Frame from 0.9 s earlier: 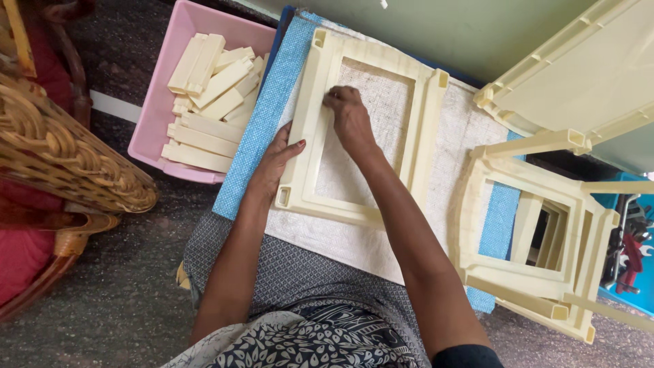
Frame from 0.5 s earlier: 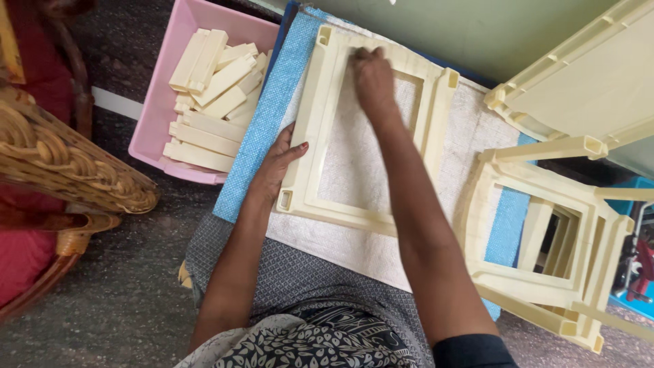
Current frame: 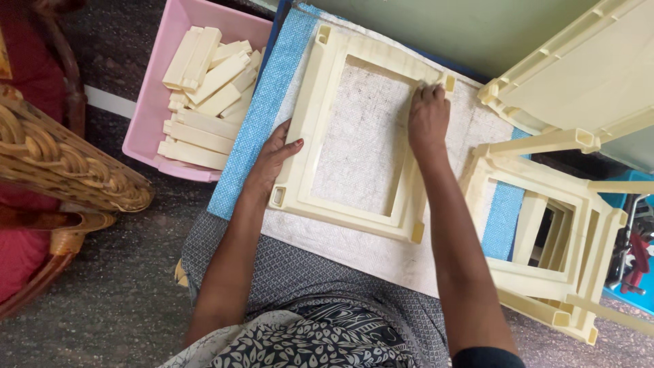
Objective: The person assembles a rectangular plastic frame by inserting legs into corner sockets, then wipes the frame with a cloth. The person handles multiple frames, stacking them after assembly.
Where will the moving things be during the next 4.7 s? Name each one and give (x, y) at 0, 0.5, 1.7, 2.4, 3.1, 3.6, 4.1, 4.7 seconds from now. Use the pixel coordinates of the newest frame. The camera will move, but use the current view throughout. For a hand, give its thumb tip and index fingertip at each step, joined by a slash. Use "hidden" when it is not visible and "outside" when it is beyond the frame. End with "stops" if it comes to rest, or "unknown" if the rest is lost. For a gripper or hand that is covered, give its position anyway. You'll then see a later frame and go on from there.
cream rectangular plastic frame without legs: (361, 133) (364, 131) (367, 135) (364, 134) (346, 118) (336, 116) (311, 103) (387, 84)
cream plastic frame with four legs: (530, 223) (530, 223) (530, 223) (530, 223) (530, 223) (536, 227) (534, 186) (398, 145)
small checked wiping cloth: (422, 89) (401, 185) hidden (429, 249) (436, 260) stops
left hand: (303, 142)/(301, 118) (303, 141)/(301, 118) (306, 145)/(303, 121) (304, 142)/(300, 119) (263, 147)/(275, 131) (252, 149)/(263, 128) (216, 142)/(235, 119) (259, 123)/(263, 87)
right hand: (423, 99)/(422, 89) (405, 197)/(396, 184) (423, 102)/(436, 84) (437, 232)/(440, 212) (513, 319)/(597, 342) (484, 285)/(519, 275) (467, 258)/(501, 242) (336, 191)/(351, 167)

